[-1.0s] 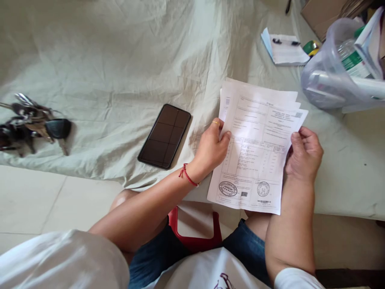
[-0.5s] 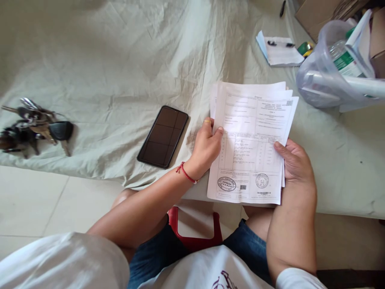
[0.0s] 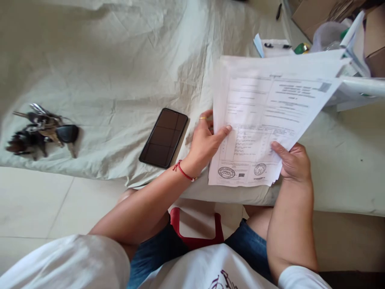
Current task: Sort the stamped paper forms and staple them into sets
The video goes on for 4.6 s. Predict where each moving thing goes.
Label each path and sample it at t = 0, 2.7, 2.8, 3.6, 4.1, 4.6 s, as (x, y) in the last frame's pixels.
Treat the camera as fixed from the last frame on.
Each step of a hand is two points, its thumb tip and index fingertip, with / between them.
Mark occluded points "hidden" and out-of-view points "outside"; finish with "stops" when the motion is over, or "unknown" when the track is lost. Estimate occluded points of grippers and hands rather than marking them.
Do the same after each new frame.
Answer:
stack of stamped paper forms: (256, 128) (288, 114) (281, 126) (255, 153) (253, 170) (253, 171)
right hand: (269, 142)/(271, 137) (293, 160)/(295, 142) (292, 160)/(294, 142) (273, 168)/(263, 161) (279, 155)/(270, 151) (279, 152)/(265, 151)

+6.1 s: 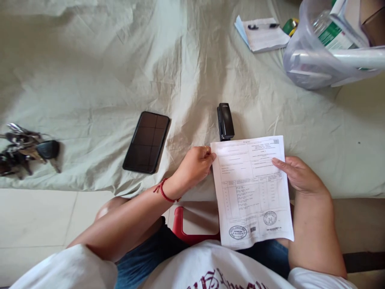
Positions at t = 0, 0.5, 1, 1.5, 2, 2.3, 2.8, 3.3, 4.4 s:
stack of stamped paper forms: (251, 189) (253, 185) (254, 180) (251, 178) (244, 178) (244, 179) (245, 180) (244, 178) (234, 153)
left hand: (216, 155)/(207, 165) (215, 152)/(210, 147) (215, 149)/(214, 147) (214, 150)/(212, 158) (214, 150)/(212, 158) (215, 149)/(211, 157) (215, 151)/(210, 157) (217, 152)/(213, 158) (198, 125)/(195, 129)
right hand: (270, 159)/(261, 164) (269, 159)/(263, 165) (271, 156)/(264, 160) (269, 154)/(265, 159) (252, 147)/(246, 126) (241, 149)/(223, 126) (238, 150)/(221, 127) (239, 145)/(222, 128) (262, 142)/(256, 138)

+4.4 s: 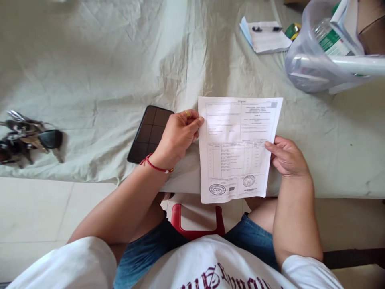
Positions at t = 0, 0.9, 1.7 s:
stack of stamped paper forms: (237, 149) (243, 133) (240, 125)
left hand: (204, 120)/(201, 124) (217, 126)/(209, 133) (209, 122)/(205, 135)
right hand: (265, 139)/(257, 136) (265, 132)/(271, 127) (265, 123)/(270, 119)

